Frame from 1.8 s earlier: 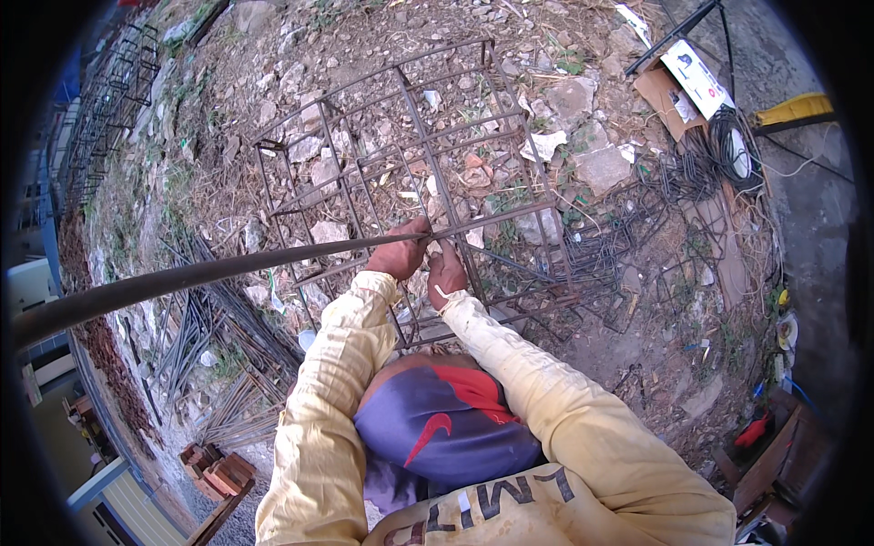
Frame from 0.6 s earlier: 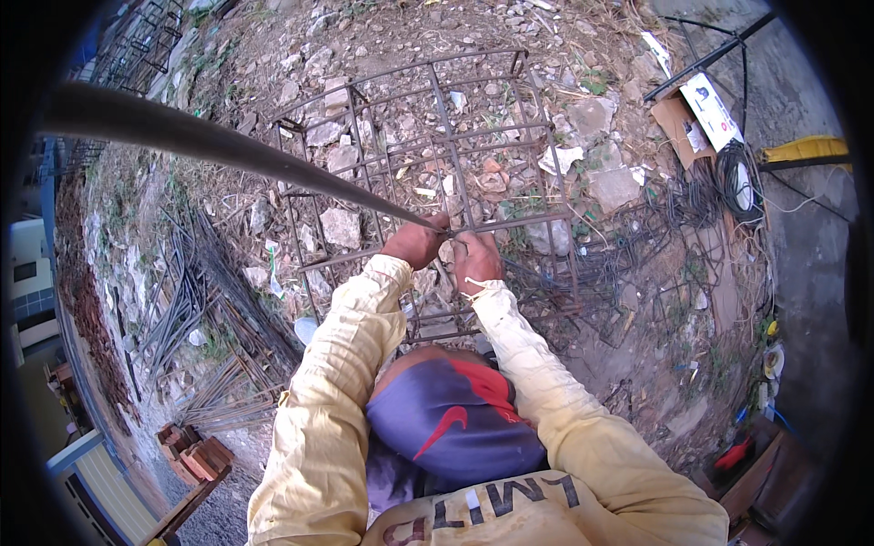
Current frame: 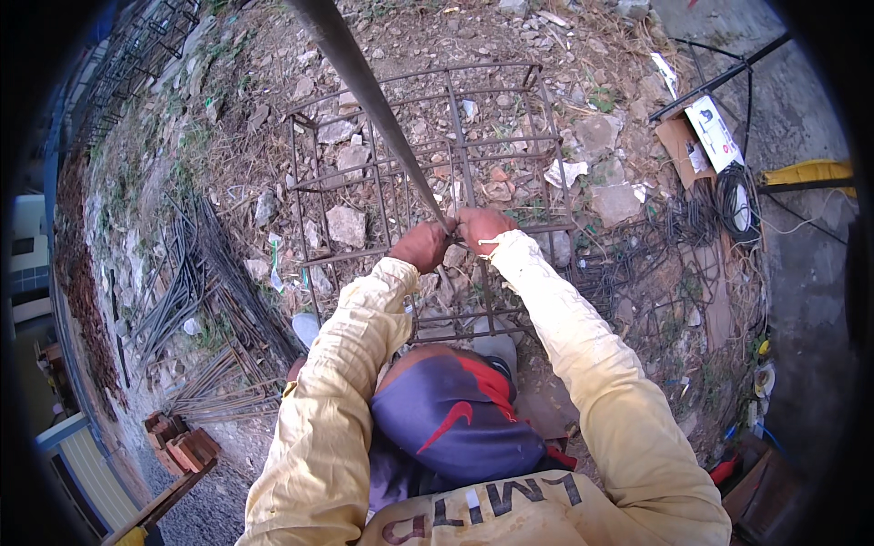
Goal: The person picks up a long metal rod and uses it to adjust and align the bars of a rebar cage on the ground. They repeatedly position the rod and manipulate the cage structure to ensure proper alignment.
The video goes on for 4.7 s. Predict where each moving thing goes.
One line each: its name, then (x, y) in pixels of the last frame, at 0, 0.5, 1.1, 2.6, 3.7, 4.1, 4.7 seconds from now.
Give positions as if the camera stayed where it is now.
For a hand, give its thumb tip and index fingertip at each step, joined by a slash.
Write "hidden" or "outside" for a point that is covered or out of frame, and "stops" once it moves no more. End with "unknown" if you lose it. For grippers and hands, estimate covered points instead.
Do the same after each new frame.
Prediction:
long bent steel rod: (386, 123) (378, 116) (494, 83) (691, 142) (666, 138) (663, 146) (668, 153)
right hand: (465, 228)/(464, 224) (459, 221)/(464, 223) (443, 236)/(450, 225) (468, 226)/(471, 227) (475, 242)/(476, 235) (472, 245)/(471, 237) (475, 249)/(473, 243)

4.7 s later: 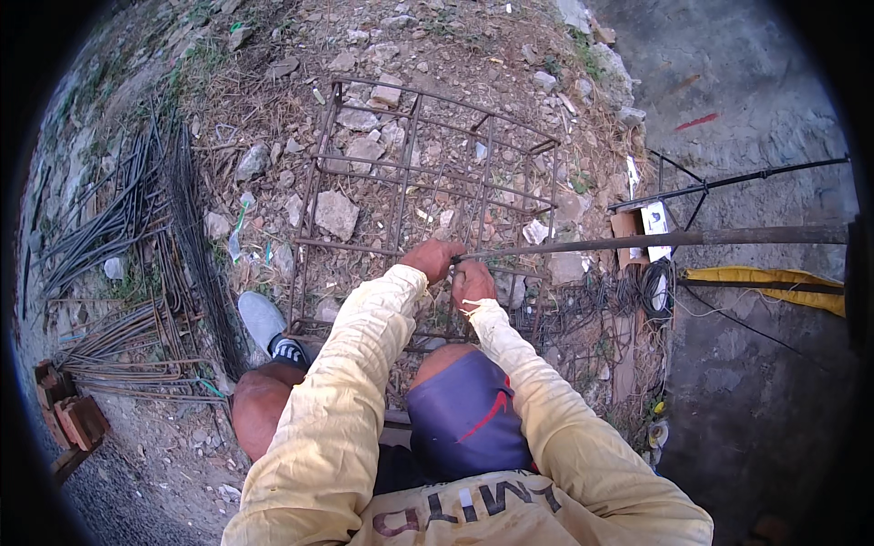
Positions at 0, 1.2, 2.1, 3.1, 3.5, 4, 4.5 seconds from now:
long bent steel rod: (642, 240) (640, 242) (644, 221) (633, 182) (487, 112) (332, 173) (350, 205)
left hand: (453, 261)/(459, 253) (453, 263)/(461, 256) (455, 259)/(458, 255) (449, 254)/(450, 252) (453, 258)/(458, 254) (436, 256)/(439, 252) (415, 249)/(419, 246)
right hand: (461, 273)/(460, 267) (460, 273)/(461, 272) (468, 272)/(476, 263) (454, 265)/(459, 264) (452, 266)/(451, 268) (559, 377)/(555, 379) (472, 417)/(469, 422)

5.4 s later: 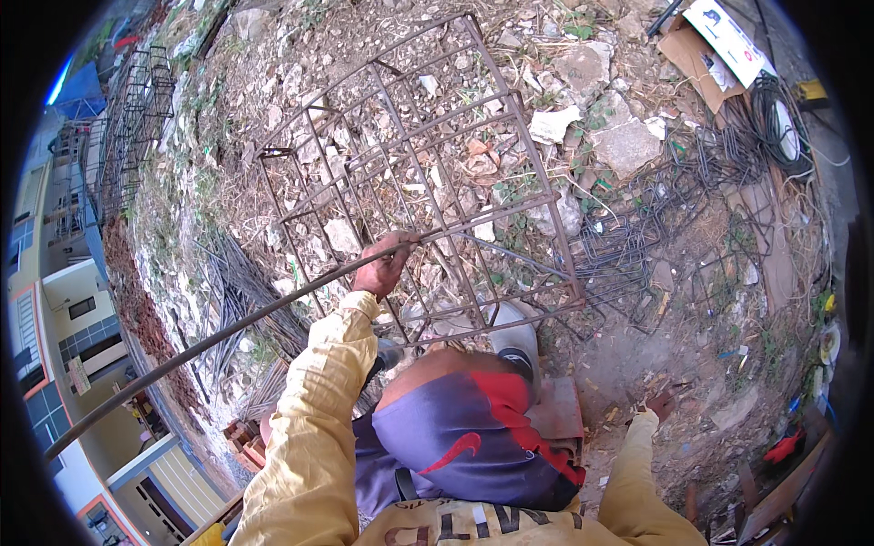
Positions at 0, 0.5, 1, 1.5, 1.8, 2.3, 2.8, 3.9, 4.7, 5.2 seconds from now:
long bent steel rod: (253, 318) (202, 315) (196, 327) (189, 330) (193, 320) (193, 320) (181, 305) (206, 314) (218, 308) (191, 316)
steel pincer pliers: (666, 394) hidden (509, 255) (458, 258) (461, 259) (465, 257) (469, 262) (449, 281) (464, 274) (458, 281)

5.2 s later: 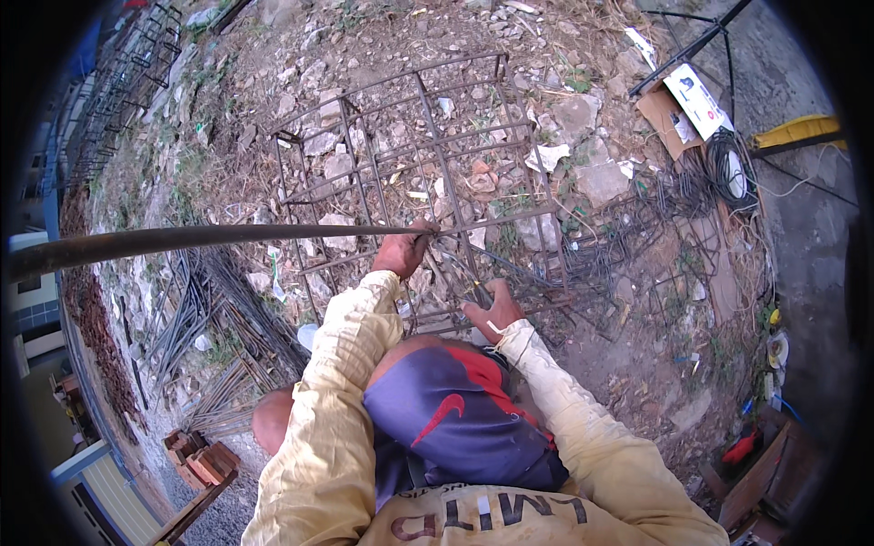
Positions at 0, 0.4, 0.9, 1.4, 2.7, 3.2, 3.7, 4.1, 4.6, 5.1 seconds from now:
long bent steel rod: (253, 232) (237, 229) (222, 215) (228, 181) (207, 308) stops
steel pincer pliers: (462, 278) (461, 279) (463, 277) (470, 275) (376, 319) (468, 492) outside (259, 487) (190, 388) hidden
thin tie wire: hidden hidden hidden hidden hidden hidden (414, 396) (555, 365) (500, 459) (792, 143)
left hand: (427, 239)/(433, 231) (428, 236)/(434, 230) (429, 237)/(435, 229) (428, 235)/(435, 228) (387, 313)/(381, 301) (520, 470)/(537, 443) unknown
right hand: (465, 305)/(484, 294) (479, 289)/(465, 308) (487, 287)/(464, 306) (493, 285)/(473, 309) (564, 311)/(564, 290) (588, 394)/(545, 294) (475, 415)/(388, 347) (460, 349)/(422, 317) (421, 434)/(402, 427) (787, 130)/(778, 117)

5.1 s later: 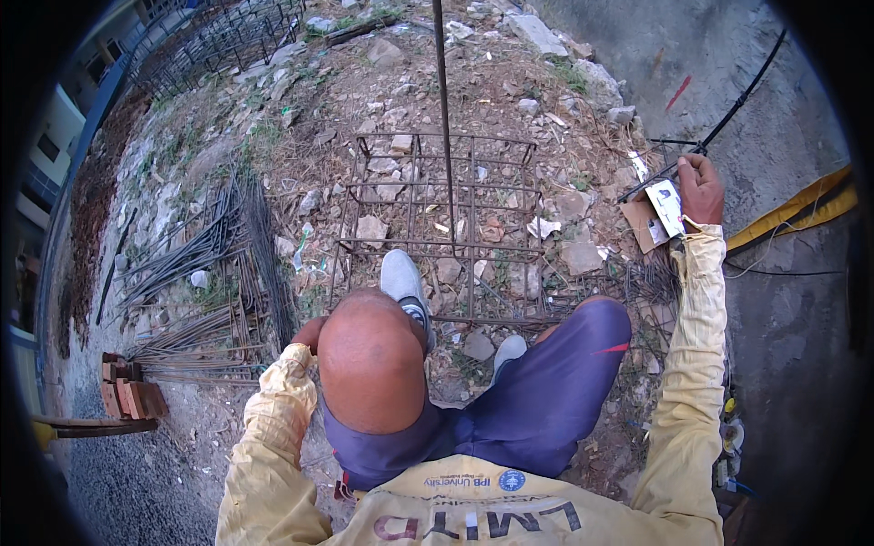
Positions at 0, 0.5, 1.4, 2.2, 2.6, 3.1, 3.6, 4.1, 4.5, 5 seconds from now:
steel pincer pliers: hidden hidden (345, 323) (345, 268) hidden hidden hidden hidden hidden hidden
thin tie wire: (687, 171) (651, 287) hidden hidden (624, 308) (601, 316) (563, 325) (535, 324) (517, 336) (516, 338)
left hand: (337, 329)/(333, 322) (327, 363)/(324, 361) (327, 310)/(325, 299) (343, 274)/(341, 263) (431, 249)/(420, 232) (575, 246)/(573, 258) (566, 317)/(567, 324) (510, 313)/(498, 319) (498, 349)/(496, 343) (503, 340)/(499, 344)
right hand: (680, 161)/(679, 160) (648, 283)/(648, 285) (618, 325)/(616, 329) (608, 331)/(608, 332) (621, 305)/(620, 304) (605, 322)/(608, 315) (567, 335)/(566, 324) (562, 331)/(564, 333) (531, 331)/(532, 331) (529, 335)/(527, 337)

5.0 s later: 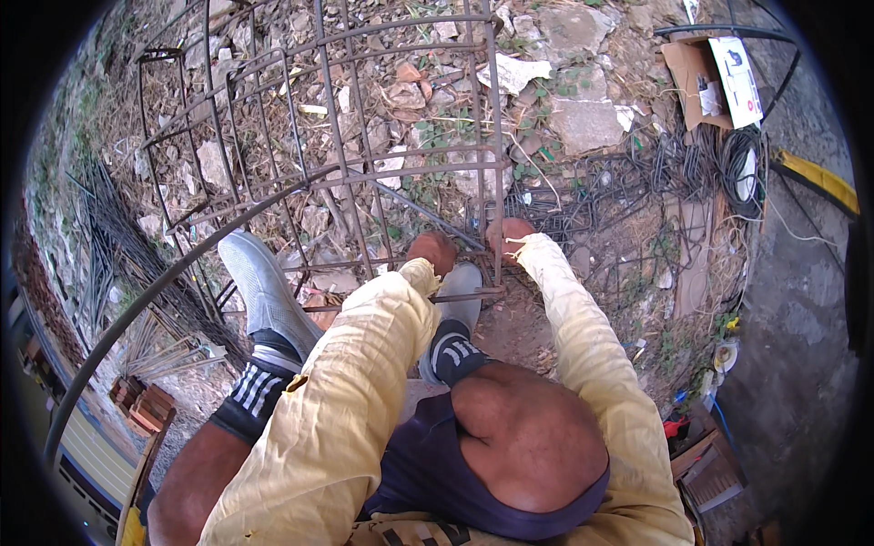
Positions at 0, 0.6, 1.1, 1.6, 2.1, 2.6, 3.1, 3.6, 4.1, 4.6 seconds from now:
left hand: (454, 252)/(450, 251) (476, 255)/(468, 255) (489, 241)/(480, 245) (471, 240)/(473, 239) stops
right hand: (494, 238)/(493, 239) (493, 241)/(491, 234) (489, 246)/(490, 238) (486, 246)/(488, 236) (489, 237)/(498, 241) (492, 255)/(495, 245) (501, 256)/(495, 247) (496, 241)/(499, 230) stops

